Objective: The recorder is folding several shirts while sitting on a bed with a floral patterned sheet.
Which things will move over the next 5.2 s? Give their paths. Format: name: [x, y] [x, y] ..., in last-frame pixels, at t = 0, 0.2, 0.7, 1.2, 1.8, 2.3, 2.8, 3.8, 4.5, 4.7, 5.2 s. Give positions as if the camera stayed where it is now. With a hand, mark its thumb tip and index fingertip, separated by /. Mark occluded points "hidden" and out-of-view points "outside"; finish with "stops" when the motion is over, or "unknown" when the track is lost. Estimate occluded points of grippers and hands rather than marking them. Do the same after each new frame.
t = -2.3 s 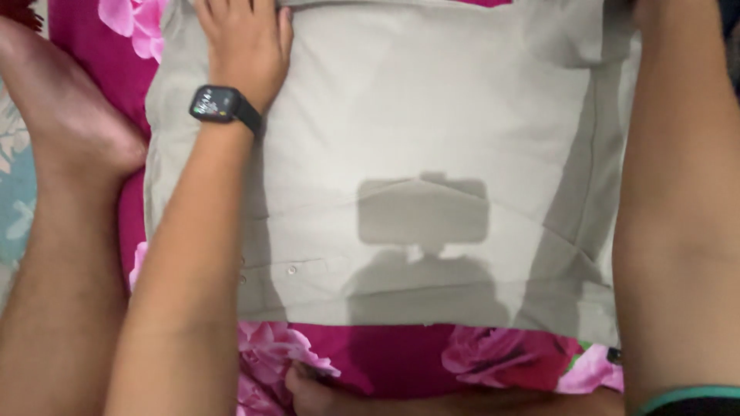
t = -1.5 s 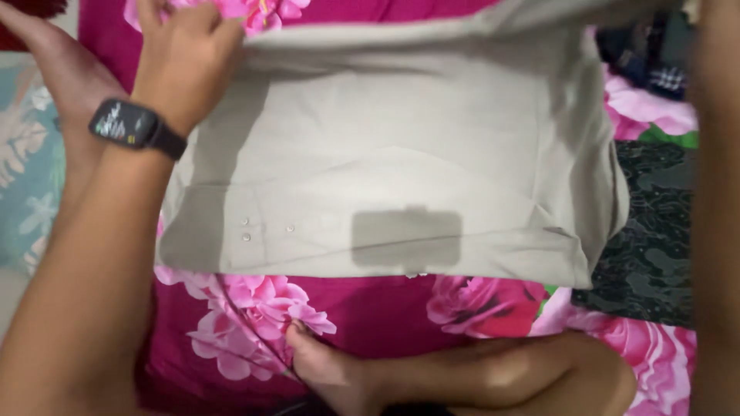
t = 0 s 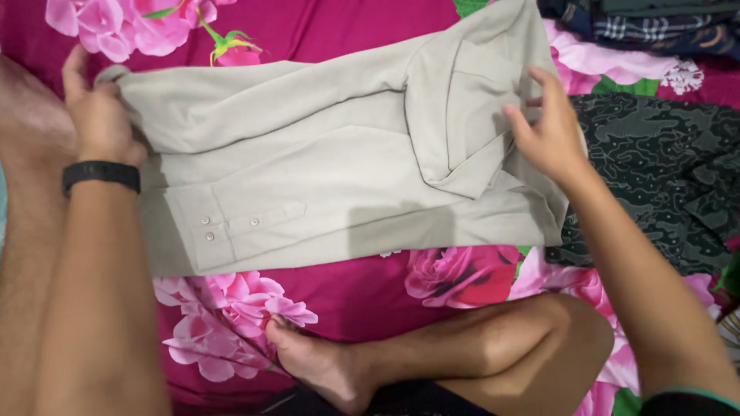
left hand: [115, 82]/[103, 45] [136, 84]/[143, 69] [137, 74]/[141, 70] [142, 66]/[146, 52] [149, 76]/[137, 50] [173, 117]/[151, 74] [177, 140]/[160, 100] [127, 74]/[106, 55] [137, 94]/[129, 89] [127, 90]/[101, 80] [94, 99]/[99, 77]
right hand: [516, 104]/[528, 81] [498, 102]/[514, 71] [526, 268]/[507, 258] [517, 50]/[548, 31] [535, 67]/[558, 36] [516, 58]/[542, 29] [521, 62]/[541, 36] [537, 60]/[560, 24] [533, 55]/[555, 24] [531, 55]/[552, 25] [528, 58]/[547, 31]

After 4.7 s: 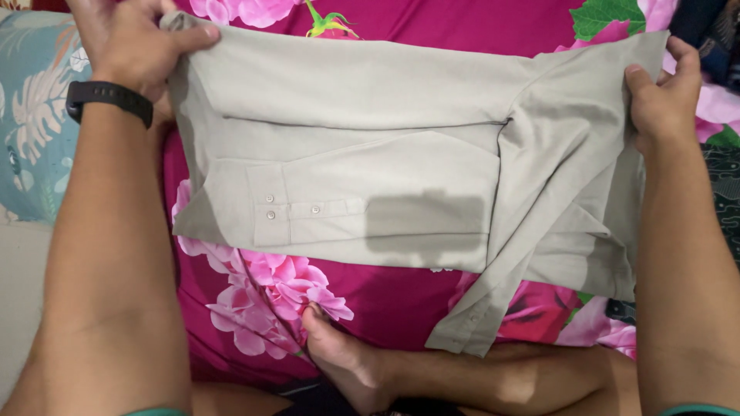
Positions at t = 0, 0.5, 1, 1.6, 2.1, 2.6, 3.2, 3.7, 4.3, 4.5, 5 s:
left hand: [218, 41]/[197, 27] [186, 44]/[195, 23] [167, 39]/[157, 21] [294, 119]/[316, 87] [242, 87]/[236, 84] [337, 74]/[330, 28] [259, 62]/[246, 40] [418, 128]/[441, 87] [297, 83]/[304, 57] [245, 87]/[249, 58] [226, 78]/[233, 39]
right hand: [629, 72]/[663, 43] [624, 76]/[655, 49] [628, 82]/[660, 53] [619, 90]/[655, 69] [620, 103]/[665, 65] [540, 80]/[565, 39] [600, 77]/[628, 57] [482, 136]/[524, 83] [542, 135]/[548, 120] [627, 80]/[670, 64] [629, 57]/[626, 49]

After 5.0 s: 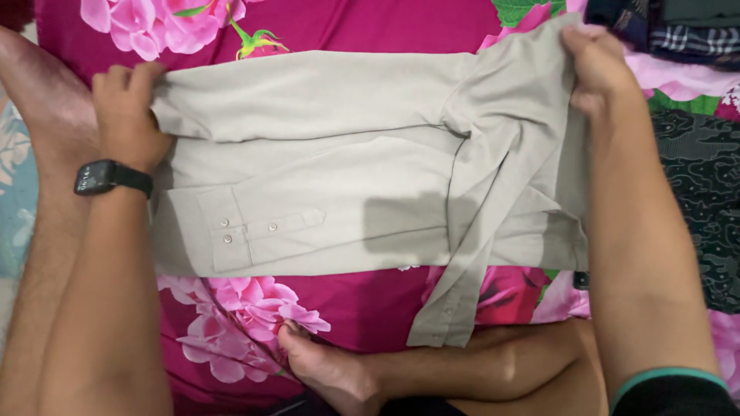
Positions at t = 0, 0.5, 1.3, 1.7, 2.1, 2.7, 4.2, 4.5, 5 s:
left hand: [162, 118]/[160, 78] [127, 110]/[118, 67] [172, 86]/[166, 76] [171, 112]/[166, 95] [162, 108]/[148, 85] [439, 299]/[414, 276] [271, 160]/[233, 122] [235, 126]/[240, 114] [244, 172]/[249, 151]
right hand: [563, 32]/[559, 24] [578, 37]/outside [524, 120]/[535, 85] [522, 147]/[531, 118] [519, 143]/[553, 104] [526, 198]/[532, 160] [497, 132]/[504, 117] [502, 83]/[506, 90] [436, 144]/[444, 111]

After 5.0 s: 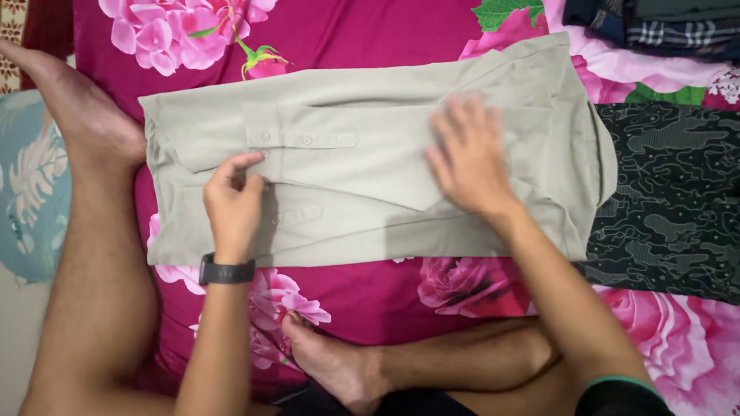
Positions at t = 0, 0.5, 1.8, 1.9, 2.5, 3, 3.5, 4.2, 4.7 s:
light grey long-sleeved button shirt: [372, 162] [380, 161] [382, 167] [383, 165] [397, 168] [385, 167] [453, 156] [485, 150] [465, 163]
left hand: [255, 176]/[259, 156] [187, 93]/[185, 89] [214, 94]/[185, 72] [193, 104]/[155, 87] [205, 144]/[173, 141] [183, 133]/[165, 130] [361, 17]/[343, 6] [422, 186]/[392, 155] [388, 171]/[366, 154]
right hand: [439, 144]/[446, 111] [440, 94]/[449, 51] [446, 83]/[460, 54] [437, 117]/[456, 76] [283, 294]/[288, 226] [207, 254]/[187, 225] [412, 193]/[396, 208] [547, 224]/[564, 217] [501, 154]/[499, 148]

